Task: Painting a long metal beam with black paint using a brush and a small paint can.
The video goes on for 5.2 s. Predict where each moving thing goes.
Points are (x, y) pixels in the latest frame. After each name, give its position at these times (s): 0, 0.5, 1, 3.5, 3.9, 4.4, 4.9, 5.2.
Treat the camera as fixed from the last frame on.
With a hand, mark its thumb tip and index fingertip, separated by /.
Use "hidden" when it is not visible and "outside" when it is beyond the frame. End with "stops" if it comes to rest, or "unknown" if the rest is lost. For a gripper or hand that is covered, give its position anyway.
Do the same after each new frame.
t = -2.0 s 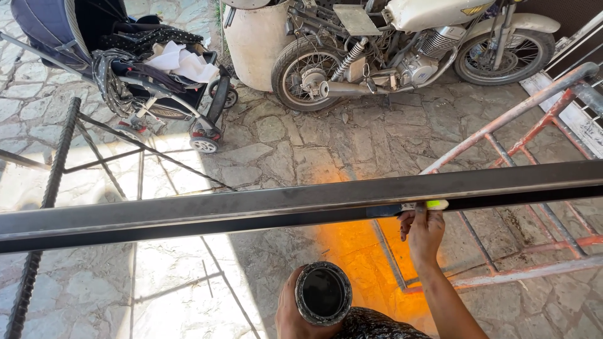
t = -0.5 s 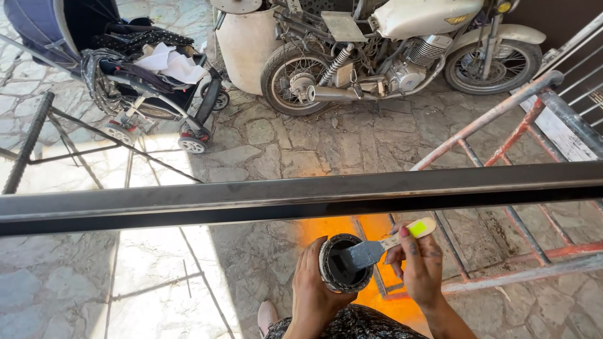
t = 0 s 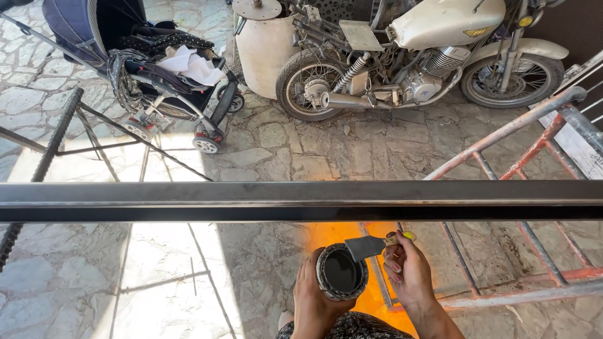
small can of black paint: (341, 272) (304, 277) (289, 285) (315, 290) (363, 275) (359, 284) (289, 312) (271, 310)
wooden-handled paintbrush: (382, 243) (359, 213) (374, 215) (442, 214) (448, 239) (423, 227) (295, 214) (297, 210)
left hand: (353, 295)/(324, 250) (319, 297)/(287, 253) (304, 305)/(273, 260) (346, 302)/(307, 263) (381, 297)/(344, 249) (378, 304)/(337, 261) (318, 318)/(266, 294) (300, 314)/(252, 289)
right hand: (400, 234)/(391, 242) (374, 208)/(357, 221) (387, 212)/(373, 222) (453, 217)/(439, 216) (473, 229)/(457, 233) (440, 223)/(429, 221) (310, 209)/(294, 226) (309, 204)/(298, 215)

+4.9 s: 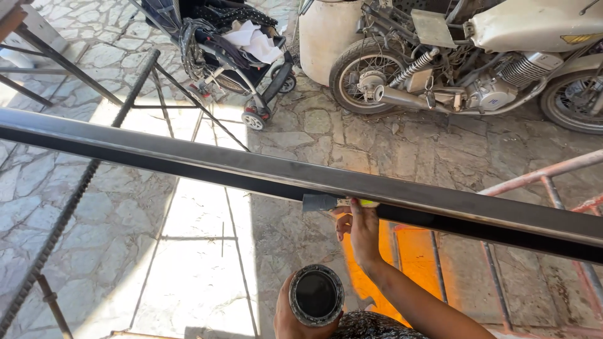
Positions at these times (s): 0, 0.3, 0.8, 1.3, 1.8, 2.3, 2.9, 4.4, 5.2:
small can of black paint: (317, 295) (301, 288) (324, 278) (373, 276) (418, 274) (418, 274) (401, 276) (360, 267) (360, 272)
wooden-handled paintbrush: (339, 202) (340, 199) (463, 224) (508, 261) (448, 260) (444, 272) (431, 262) (466, 227) (503, 232)
left hand: (345, 308)/(298, 273) (328, 299)/(286, 265) (351, 292)/(320, 252) (391, 302)/(361, 247) (427, 301)/(403, 246) (428, 297)/(398, 249) (408, 301)/(379, 248) (380, 287)/(341, 244) (382, 291)/(340, 246)
right hand: (355, 201)/(335, 214) (354, 196)/(340, 205) (476, 226)/(451, 233) (540, 260)/(518, 263) (461, 259)/(447, 254) (457, 264)/(440, 266) (444, 256)/(428, 255) (487, 227)/(472, 234) (519, 235)/(516, 231)

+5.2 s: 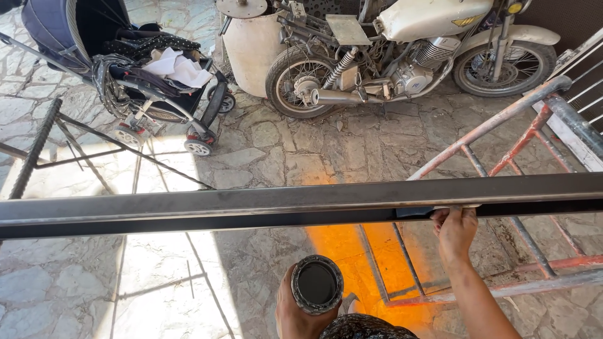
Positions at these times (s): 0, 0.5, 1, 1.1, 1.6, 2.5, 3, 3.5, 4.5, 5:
small can of black paint: (317, 284) (323, 286) (329, 287) (333, 286) (334, 286) (365, 282) (385, 286) (354, 297) (360, 280) (357, 291)
wooden-handled paintbrush: (435, 209) (438, 208) (436, 209) (423, 210) (428, 208) (463, 207) (463, 208) (361, 211) (455, 208) (459, 207)
left hand: (340, 298)/(293, 264) (344, 301)/(298, 264) (355, 301)/(306, 264) (358, 300)/(309, 263) (362, 301)/(312, 265) (391, 298)/(342, 258) (411, 299)/(362, 263) (389, 303)/(333, 278) (388, 296)/(334, 253) (385, 306)/(347, 265)
right hand: (449, 208)/(445, 206) (451, 207)/(446, 209) (452, 205)/(448, 208) (440, 200)/(429, 214) (446, 199)/(432, 215) (478, 205)/(467, 214) (477, 206)/(470, 211) (377, 202)/(361, 215) (475, 203)/(459, 217) (476, 202)/(469, 203)

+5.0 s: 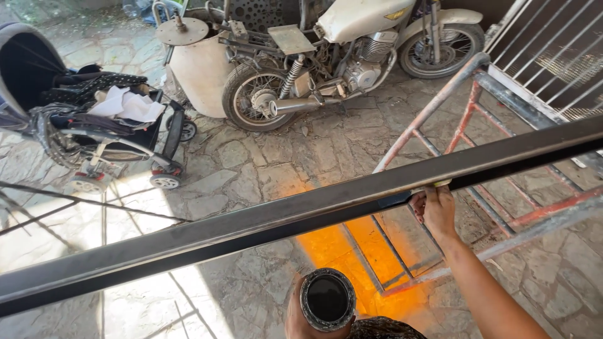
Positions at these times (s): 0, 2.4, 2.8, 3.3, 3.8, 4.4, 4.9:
small can of black paint: (328, 299) hidden hidden hidden (384, 274) (390, 262) (397, 257)
wooden-handled paintbrush: (414, 192) (442, 184) (415, 191) (427, 188) (435, 185) (470, 214) (414, 237)
right hand: (427, 185)/(422, 187) (454, 176)/(436, 194) (431, 180)/(416, 198) (442, 180)/(426, 194) (447, 180)/(436, 191) (494, 199)/(480, 203) (425, 232)/(415, 229)

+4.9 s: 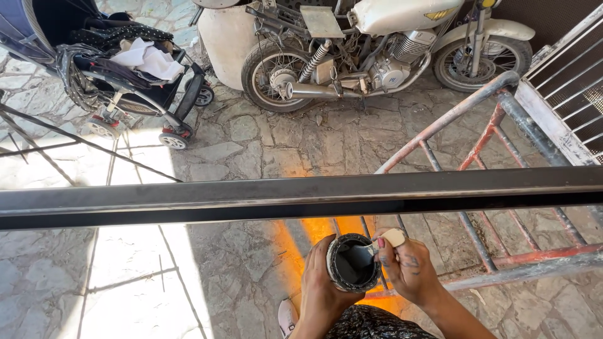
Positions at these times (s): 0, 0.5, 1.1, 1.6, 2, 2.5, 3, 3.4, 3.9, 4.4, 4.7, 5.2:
small can of black paint: (353, 264) (349, 261) (351, 268) (347, 273) (349, 275) (350, 276) (356, 277) (363, 277) (377, 274) (391, 275) (391, 284) (362, 281)
wooden-handled paintbrush: (373, 248) (372, 256) (448, 208) (446, 200) (434, 200) (437, 200) (448, 199) (442, 200) (444, 200) (457, 200) (443, 200) (388, 202)
left hand: (362, 290)/(333, 238) (360, 284)/(330, 238) (368, 288)/(332, 244) (371, 291)/(328, 250) (376, 292)/(331, 252) (376, 294)/(331, 254) (381, 294)/(337, 254) (390, 296)/(344, 254) (402, 291)/(358, 251) (417, 292)/(368, 253) (419, 297)/(370, 261) (392, 293)/(340, 261)
right hand: (384, 245)/(377, 240) (388, 247)/(375, 248) (464, 210)/(453, 208) (462, 199)/(456, 202) (447, 199)/(446, 203) (452, 202)/(443, 204) (464, 199)/(455, 205) (460, 195)/(448, 205) (460, 197)/(450, 206) (471, 198)/(471, 203) (463, 196)/(461, 193) (400, 195)/(389, 206)

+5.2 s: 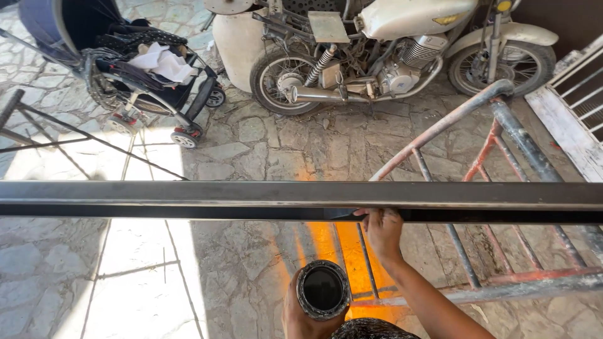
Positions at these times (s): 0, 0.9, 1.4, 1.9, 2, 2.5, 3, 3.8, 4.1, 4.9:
small can of black paint: (322, 289) (344, 284) (390, 291) (445, 282) (454, 282) (441, 292) (404, 290) (391, 287) (388, 288) (399, 291)
wooden-handled paintbrush: (358, 211) (441, 263) (414, 285) (488, 270) (493, 276) (478, 230) (446, 212) (434, 213) (447, 212) (473, 212)
left hand: (350, 303)/(304, 268) (359, 305)/(330, 257) (404, 316)/(375, 262) (456, 308)/(422, 257) (466, 308)/(427, 256) (463, 315)/(414, 271) (431, 307)/(379, 267) (418, 306)/(368, 264) (414, 307)/(362, 265) (431, 309)/(377, 267)
right hand: (371, 205)/(359, 215) (472, 254)/(454, 257) (425, 283)/(414, 278) (510, 265)/(489, 262) (511, 268)/(489, 266) (499, 224)/(491, 233) (465, 207)/(446, 220) (452, 211)/(448, 216) (466, 210)/(460, 212) (489, 208)/(483, 213)

